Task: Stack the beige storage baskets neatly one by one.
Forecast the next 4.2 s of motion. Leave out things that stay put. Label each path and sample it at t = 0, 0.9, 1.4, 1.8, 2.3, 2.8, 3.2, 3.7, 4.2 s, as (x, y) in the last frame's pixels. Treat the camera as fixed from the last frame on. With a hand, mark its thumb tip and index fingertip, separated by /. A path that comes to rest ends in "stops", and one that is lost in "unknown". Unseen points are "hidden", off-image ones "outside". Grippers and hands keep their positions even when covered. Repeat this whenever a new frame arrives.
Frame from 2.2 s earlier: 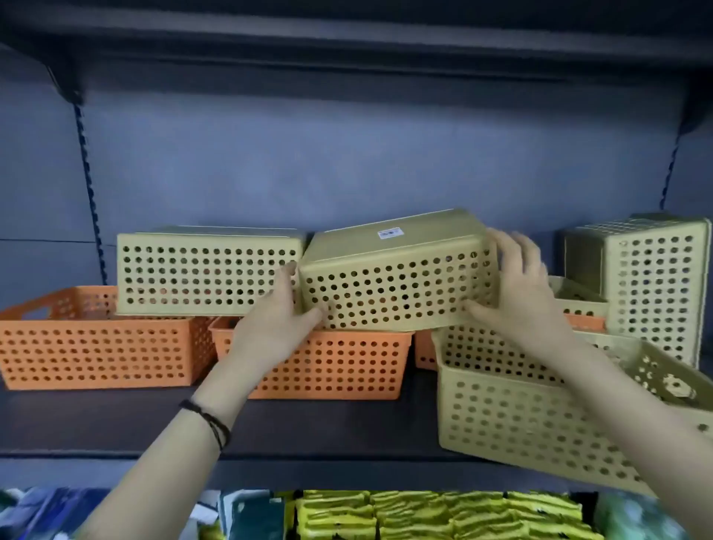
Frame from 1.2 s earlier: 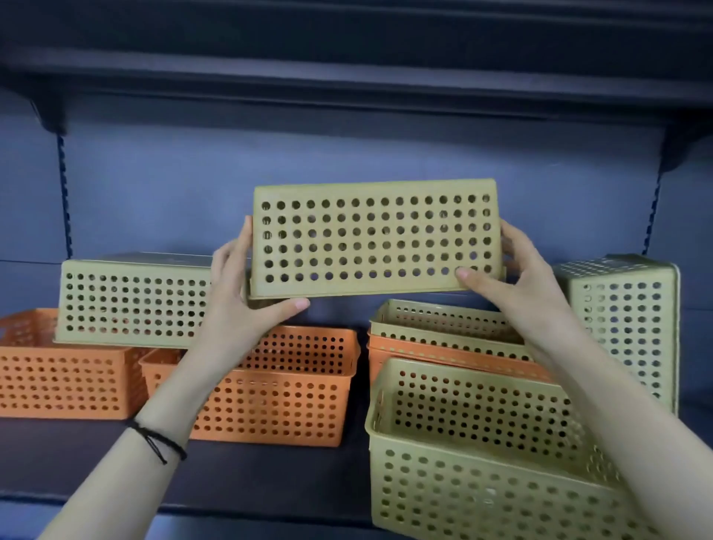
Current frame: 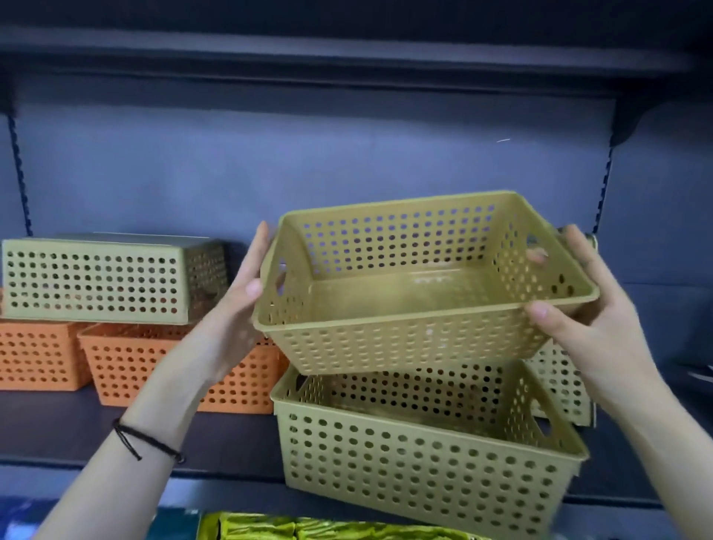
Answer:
beige perforated basket: (418, 287) (404, 374) (415, 380) (415, 380) (417, 397) (410, 414) (404, 404) (429, 409) (369, 403)
beige perforated basket: (423, 445) (423, 445) (404, 454) (402, 453) (406, 451) (414, 469) (404, 455) (418, 461) (366, 456)
beige perforated basket: (563, 379) (563, 379) (563, 379) (590, 323) (465, 324) (456, 383) (436, 376) (428, 367) (365, 358)
left hand: (280, 301)/(281, 222) (254, 320)/(288, 309) (299, 363)/(306, 339) (307, 366)/(306, 330) (289, 348)/(250, 314) (286, 344)/(258, 303) (312, 357)/(309, 350) (324, 366)/(297, 361) (271, 361)/(244, 352)
right hand: (533, 313)/(559, 221) (568, 383)/(518, 342) (596, 360)/(625, 351) (610, 322)/(598, 344) (472, 272)/(453, 250) (443, 324)/(426, 319) (432, 403)/(435, 376) (532, 274)/(523, 288) (483, 313)/(470, 319)

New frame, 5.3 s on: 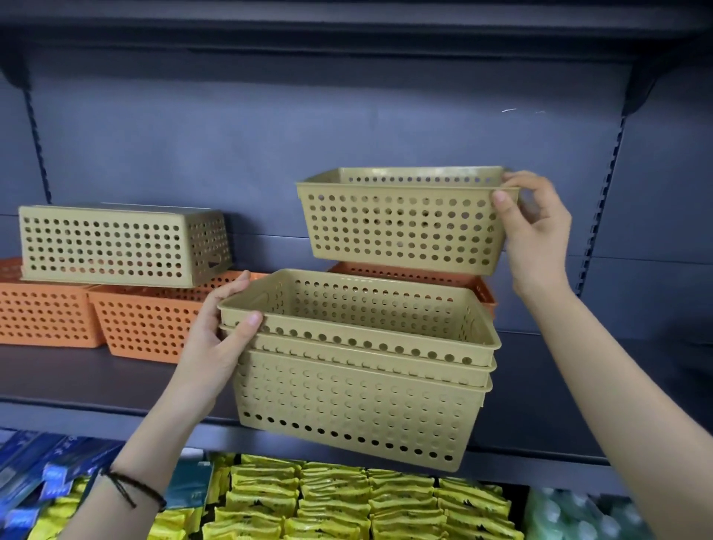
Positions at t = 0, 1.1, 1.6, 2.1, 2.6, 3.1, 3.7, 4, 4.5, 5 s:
beige perforated basket: (359, 356) (365, 360) (358, 355) (360, 337) (372, 340) stops
beige perforated basket: (356, 406) (359, 407) (356, 402) (361, 384) (373, 388) stops
beige perforated basket: (362, 318) (368, 337) (360, 332) (362, 318) (375, 320) (377, 326) stops
beige perforated basket: (407, 219) (373, 263) (364, 290) (369, 286) (382, 287) (386, 294) stops
beige perforated basket: (123, 245) (123, 245) (123, 245) (123, 245) (123, 245) (102, 244) (110, 244) (105, 228) (80, 171) (203, 144)
left hand: (259, 316)/(256, 282) (257, 293)/(263, 271) (254, 292)/(237, 256) (268, 299)/(255, 264) (207, 256)/(203, 247) (169, 256)/(173, 243) (77, 249)/(30, 199) (63, 243)/(8, 195) outside (81, 119)/(104, 119)
right hand: (497, 195)/(500, 187) (491, 260)/(526, 212) (479, 332)/(506, 279) (478, 306)/(483, 289) (487, 303)/(472, 285) (263, 238)/(266, 221) (128, 276)/(173, 213) (125, 263)/(171, 202) (159, 130)/(200, 136) (365, 83)/(343, 69)

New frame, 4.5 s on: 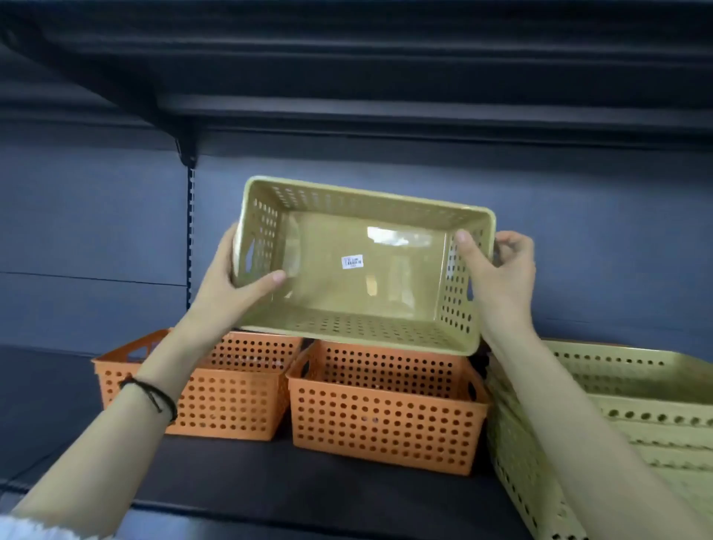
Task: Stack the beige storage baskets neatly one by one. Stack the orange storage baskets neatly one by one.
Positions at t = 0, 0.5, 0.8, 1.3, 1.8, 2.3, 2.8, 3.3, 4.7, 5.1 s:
beige perforated basket: (635, 458) (635, 458) (635, 458) (635, 458) (623, 447) (644, 461) outside outside outside outside
beige perforated basket: (602, 495) (602, 495) (602, 495) (602, 495) (613, 502) (641, 518) outside outside outside outside
beige perforated basket: (624, 434) (624, 434) (624, 434) (624, 434) (616, 423) (638, 435) outside outside outside outside
beige perforated basket: (613, 384) (613, 384) (613, 384) (613, 384) (607, 400) (632, 409) outside outside outside outside
beige perforated basket: (362, 265) (540, 252) (635, 291) (612, 349) (618, 366) (645, 375) outside outside outside outside
nested pair of orange baskets: hidden hidden hidden hidden hidden hidden (703, 416) (636, 412) (626, 432) (590, 421)
left hand: (286, 273)/(267, 220) (416, 223)/(443, 224) (567, 253)/(504, 224) (581, 283)/(565, 293) (674, 409)/(563, 337) outside/(595, 351) outside/(665, 353) (608, 371)/(585, 362) (560, 422)/(544, 408) (499, 416)/(475, 384)
right hand: (457, 229)/(487, 233) outside outside outside outside outside outside outside (635, 439)/(623, 381) (553, 407)/(549, 388)

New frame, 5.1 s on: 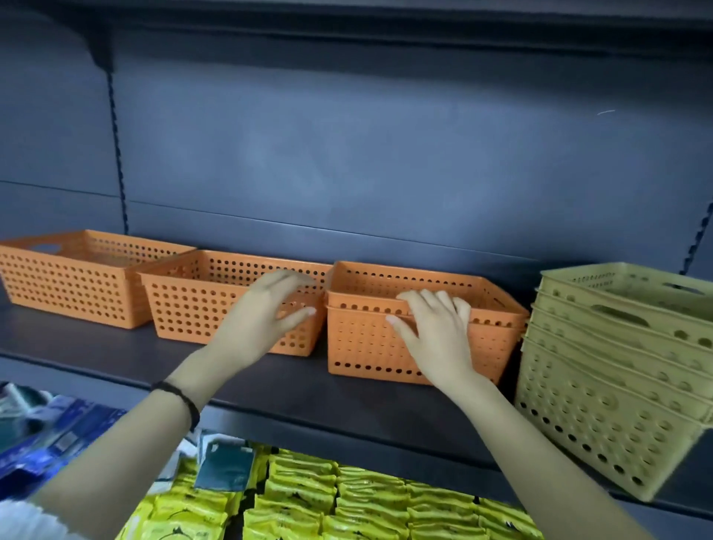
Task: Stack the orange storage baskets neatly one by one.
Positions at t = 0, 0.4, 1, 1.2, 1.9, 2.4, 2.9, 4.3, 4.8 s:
nested pair of orange baskets: (421, 328) (412, 320) (390, 312) (337, 307) (338, 313) (338, 313) (309, 315) (236, 299) (231, 296)
orange perforated basket: (236, 303) (230, 293) (229, 212) (255, 210) (348, 200) (354, 257) (324, 263) (250, 249) (240, 254)
orange perforated basket: (87, 278) (87, 278) (87, 278) (87, 278) (87, 278) (87, 278) (87, 278) (36, 195) (172, 195)
left hand: (318, 312)/(315, 286) (247, 286)/(247, 280) (249, 209)/(246, 201) (276, 213)/(272, 203) (281, 215)/(225, 167) (295, 253)/(283, 240) (246, 260)/(247, 263) (90, 142)/(92, 150) (259, 183)/(257, 181)
right hand: (389, 313)/(398, 299) (380, 309)/(390, 294) (360, 304)/(366, 287) (332, 283)/(349, 241) (414, 222)/(456, 187) (425, 261)/(445, 234) (381, 282)/(406, 267) (302, 268)/(328, 252) (293, 265)/(314, 246)

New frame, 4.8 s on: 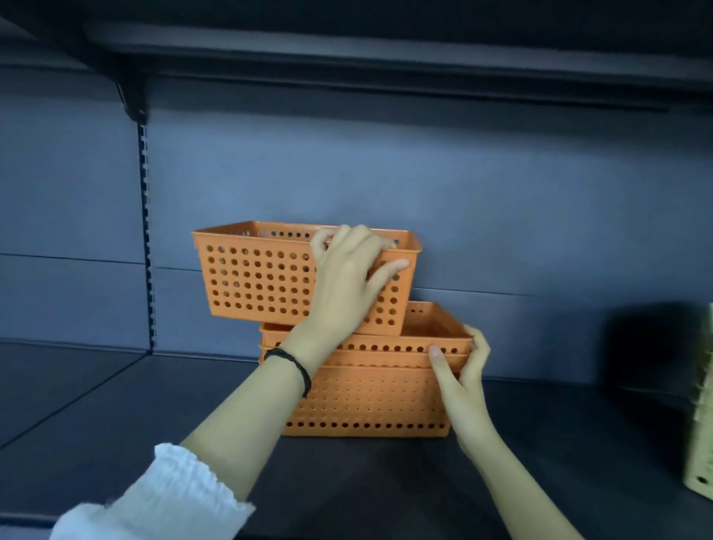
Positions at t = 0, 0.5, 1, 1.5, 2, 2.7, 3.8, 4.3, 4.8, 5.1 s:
nested pair of orange baskets: (365, 392) (369, 390) (369, 390) (367, 395) (368, 393) (312, 372) hidden hidden outside outside
orange perforated basket: (368, 337) (368, 340) (368, 340) (368, 342) (369, 342) (314, 314) hidden hidden outside outside
orange perforated basket: (306, 278) (366, 280) (372, 281) (373, 308) (373, 313) (311, 283) hidden hidden outside outside
left hand: (405, 257)/(393, 252) (454, 258)/(449, 245) (301, 268)/(268, 255) (297, 317)/(275, 314) (305, 365)/(290, 347) (225, 350)/(225, 323) unknown
right hand: (429, 344)/(459, 322) (429, 311)/(464, 267) (443, 306)/(454, 273) (468, 313)/(471, 299) (433, 361)/(461, 332) (400, 343)/(412, 308) unknown

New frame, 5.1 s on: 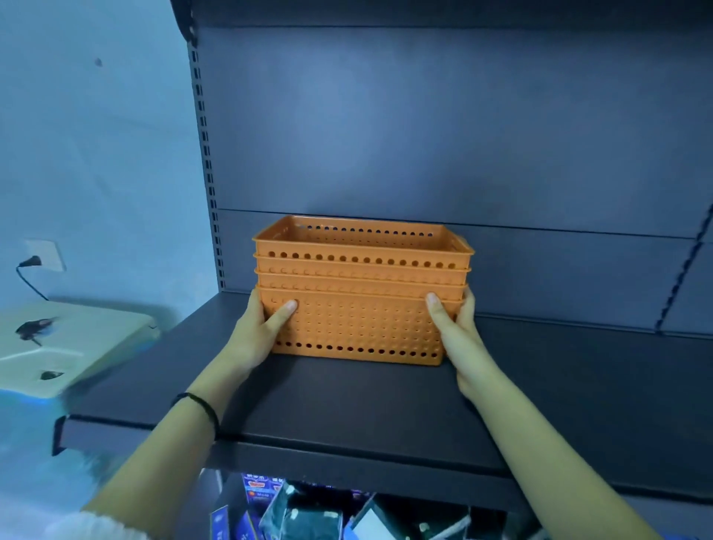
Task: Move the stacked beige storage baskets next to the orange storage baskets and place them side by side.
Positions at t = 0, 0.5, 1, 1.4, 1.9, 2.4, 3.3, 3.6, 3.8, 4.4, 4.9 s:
nested pair of orange baskets: (359, 321) (347, 306) (366, 313) hidden hidden hidden hidden hidden hidden hidden hidden
orange perforated basket: (361, 271) (350, 260) (374, 266) hidden hidden hidden hidden hidden hidden hidden hidden
orange perforated basket: (363, 242) (353, 235) (380, 239) hidden hidden hidden hidden hidden hidden hidden hidden
left hand: (294, 295)/(279, 279) (300, 314)/(274, 300) (568, 405)/(560, 391) outside outside outside outside outside outside outside outside
right hand: (429, 289)/(452, 273) (415, 283)/(443, 270) (679, 424)/(668, 404) outside outside outside outside outside outside outside outside

